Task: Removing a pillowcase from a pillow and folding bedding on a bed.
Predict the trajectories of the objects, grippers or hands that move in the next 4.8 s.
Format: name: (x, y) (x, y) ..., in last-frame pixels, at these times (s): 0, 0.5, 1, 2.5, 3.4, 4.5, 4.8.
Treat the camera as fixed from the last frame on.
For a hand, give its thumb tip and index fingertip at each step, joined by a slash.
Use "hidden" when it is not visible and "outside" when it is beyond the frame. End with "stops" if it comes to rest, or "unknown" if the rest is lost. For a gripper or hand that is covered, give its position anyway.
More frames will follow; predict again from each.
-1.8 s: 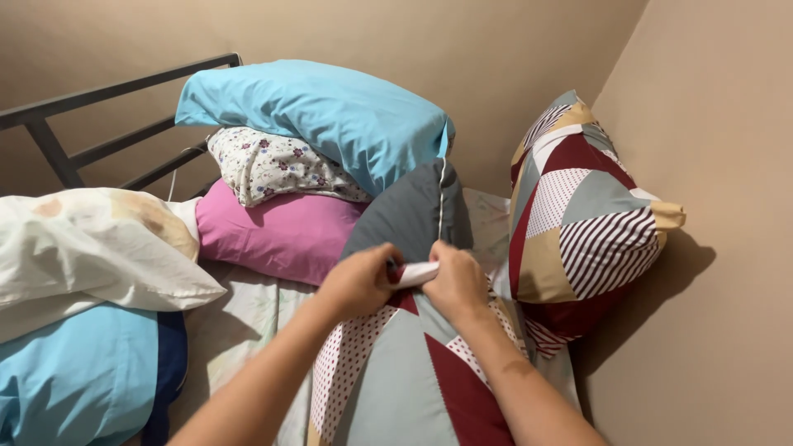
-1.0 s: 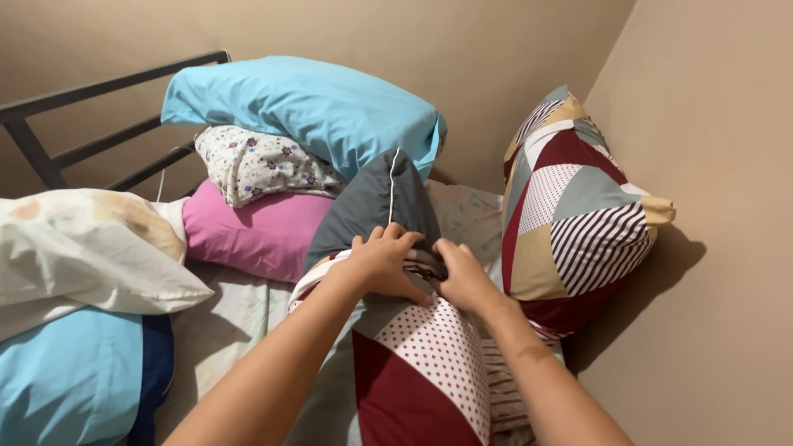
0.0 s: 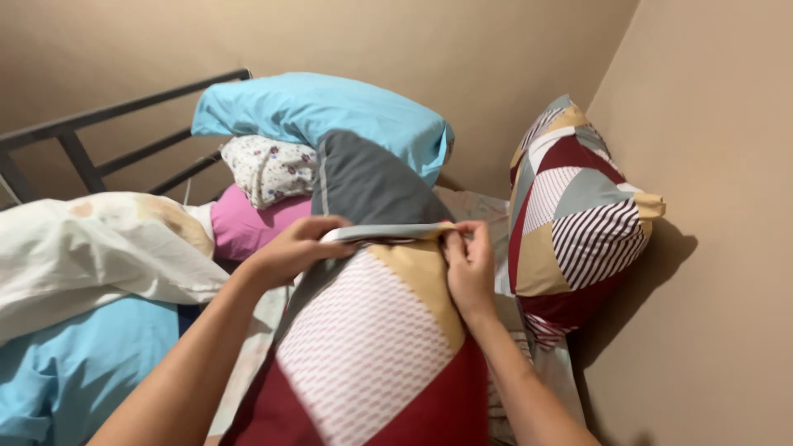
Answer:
dark gray pillow with white piping: (372, 188) (363, 242) (368, 269) (442, 211) (407, 232) (430, 239) (416, 237)
maroon, gray and tan patchwork pillowcase: (372, 341) (363, 384) (375, 415) (429, 392) (404, 401) (441, 392) (426, 383)
left hand: (351, 253)/(357, 246) (331, 279)/(337, 257) (395, 354)/(396, 315) (402, 305)/(397, 265) (394, 308)/(402, 288) (361, 337)/(355, 308) (407, 327)/(384, 261)
right hand: (452, 232)/(452, 232) (386, 292)/(392, 285) (421, 340)/(422, 323) (411, 270)/(404, 247) (425, 305)/(445, 295) (434, 290)/(426, 280) (445, 308)/(457, 257)

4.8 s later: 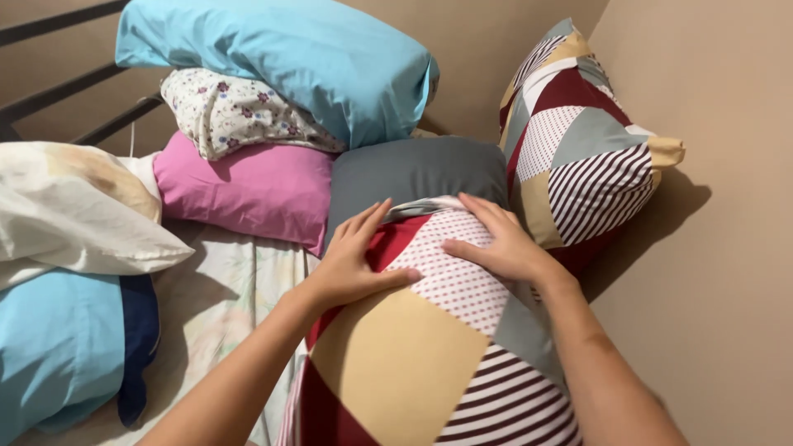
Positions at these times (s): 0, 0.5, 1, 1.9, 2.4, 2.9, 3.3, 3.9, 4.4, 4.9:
dark gray pillow with white piping: (419, 173) (417, 178) (418, 193) (435, 108) (430, 133) (421, 132) (414, 138) (403, 122) (433, 143) (437, 149)
maroon, gray and tan patchwork pillowcase: (428, 328) (420, 343) (422, 369) (448, 286) (445, 302) (417, 316) (401, 321) (358, 310) (464, 315) (433, 324)
left hand: (408, 271)/(382, 201) (406, 283)/(391, 248) (370, 291)/(371, 275) (422, 207)/(390, 156) (414, 220)/(414, 202) (433, 219)/(430, 154) (411, 248)/(424, 195) (411, 215)/(424, 194) (431, 215)/(433, 195) (403, 280)/(402, 233)
right hand: (449, 251)/(462, 197) (431, 261)/(453, 213) (465, 257)/(471, 233) (479, 202)/(464, 175) (480, 227)/(486, 192) (455, 216)/(471, 212) (479, 263)/(472, 212) (446, 203)/(449, 182) (502, 252)/(506, 198) (487, 239)/(491, 235)

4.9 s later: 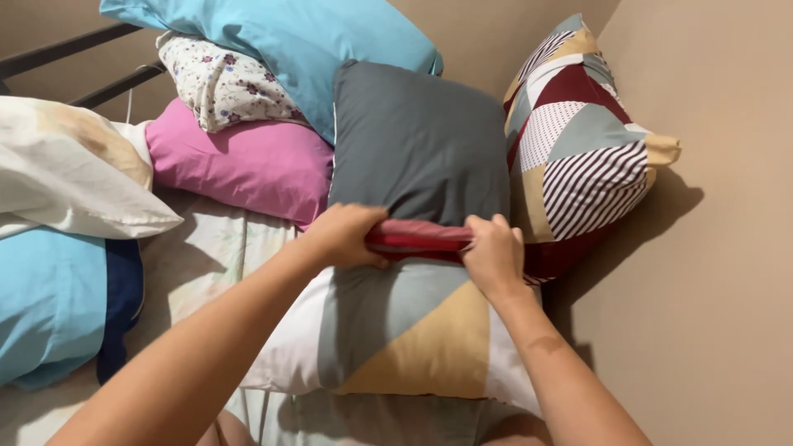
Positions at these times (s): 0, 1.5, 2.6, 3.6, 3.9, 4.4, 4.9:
dark gray pillow with white piping: (421, 146) (433, 82) (377, 74) (305, 119) (287, 135) (282, 132) (333, 85)
maroon, gray and tan patchwork pillowcase: (409, 316) (463, 253) (389, 282) (323, 298) (312, 305) (310, 302) (373, 302)
left hand: (382, 272)/(384, 226) (456, 185)/(442, 124) (406, 157)/(387, 99) (349, 179)/(368, 145) (360, 213)/(357, 153) (333, 182)/(336, 179) (397, 111)/(387, 109)
right hand: (465, 236)/(469, 233) (494, 225)/(460, 175) (413, 183)/(401, 177) (379, 242)/(378, 199) (363, 261)/(372, 231) (353, 254)/(361, 246) (393, 200)/(413, 202)

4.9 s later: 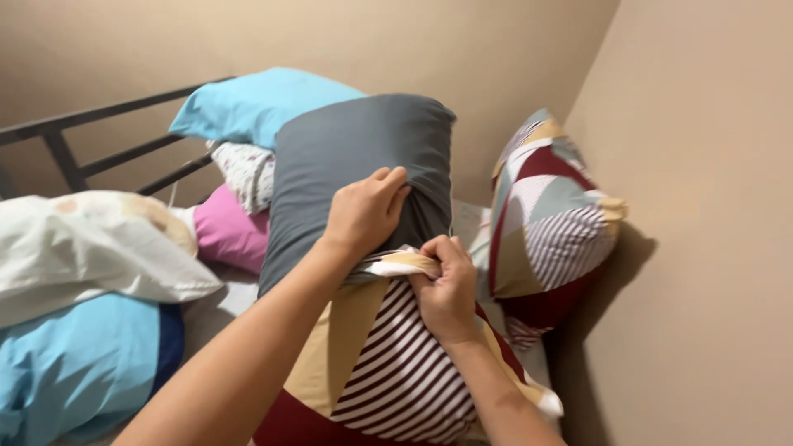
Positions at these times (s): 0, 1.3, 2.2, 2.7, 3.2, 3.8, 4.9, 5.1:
dark gray pillow with white piping: (353, 167) (447, 194) (433, 186) (421, 188) (437, 172) (463, 142) (449, 111) (438, 101)
maroon, gray and tan patchwork pillowcase: (390, 353) (466, 334) (422, 321) (407, 326) (401, 311) (428, 263) (395, 214) (400, 207)
left hand: (406, 185)/(397, 184) (483, 292)/(457, 222) (465, 287)/(462, 224) (409, 256)/(427, 234) (409, 221)/(424, 204) (427, 187)/(439, 151) (385, 190)/(360, 150) (383, 169)/(369, 159)
right hand: (405, 259)/(422, 260) (511, 274)/(486, 234) (467, 274)/(475, 244) (446, 293)/(438, 238) (435, 264)/(455, 250) (444, 235)/(476, 182) (392, 178)/(398, 159) (398, 223)/(434, 173)

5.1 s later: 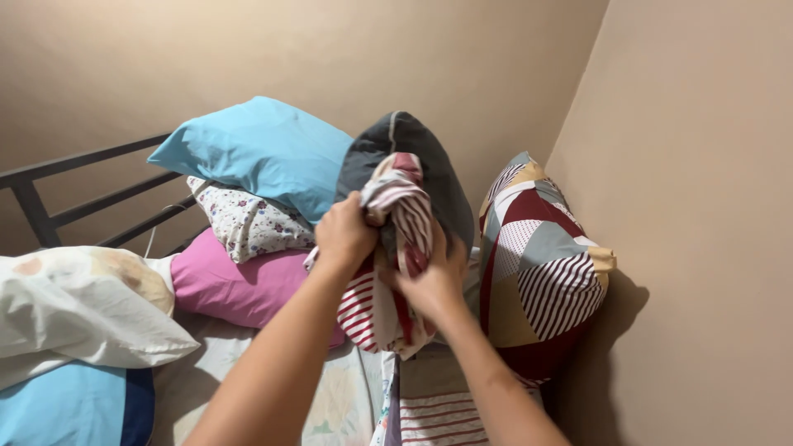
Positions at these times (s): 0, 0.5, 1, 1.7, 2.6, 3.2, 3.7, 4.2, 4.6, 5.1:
dark gray pillow with white piping: (424, 167) (467, 210) (482, 291) (321, 368) stops
maroon, gray and tan patchwork pillowcase: (390, 254) (393, 280) (397, 272) (352, 302) (316, 274) (46, 353) hidden hidden hidden hidden
left hand: (373, 213)/(358, 204) (399, 226)/(398, 228) (397, 219)/(395, 225) (323, 159)/(355, 181) (243, 233)/(213, 196) (116, 195)/(124, 164) outside unknown
right hand: (388, 272)/(426, 221) (425, 262)/(420, 253) (445, 224)/(435, 227) (387, 227)/(420, 200) (377, 121)/(361, 118) (126, 109)/(133, 110) outside unknown

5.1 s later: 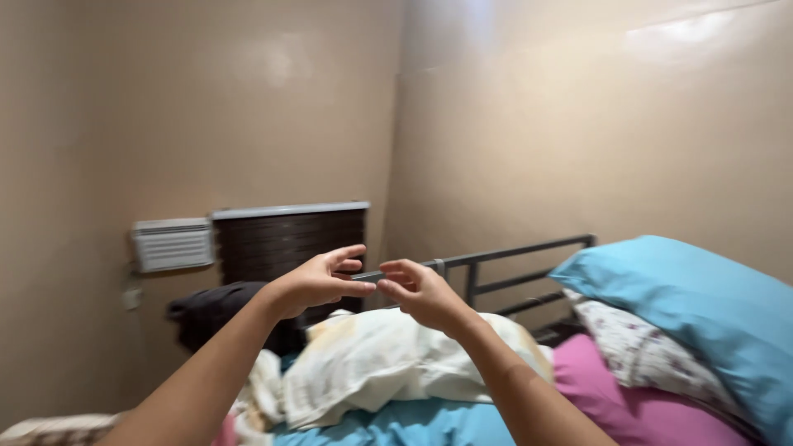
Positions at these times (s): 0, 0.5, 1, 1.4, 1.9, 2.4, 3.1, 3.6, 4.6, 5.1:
left hand: (371, 293)/(362, 251) (605, 282)/(554, 237) outside outside outside outside outside outside outside outside
right hand: (382, 285)/(381, 273) (626, 267)/(608, 259) outside outside outside outside outside outside outside outside

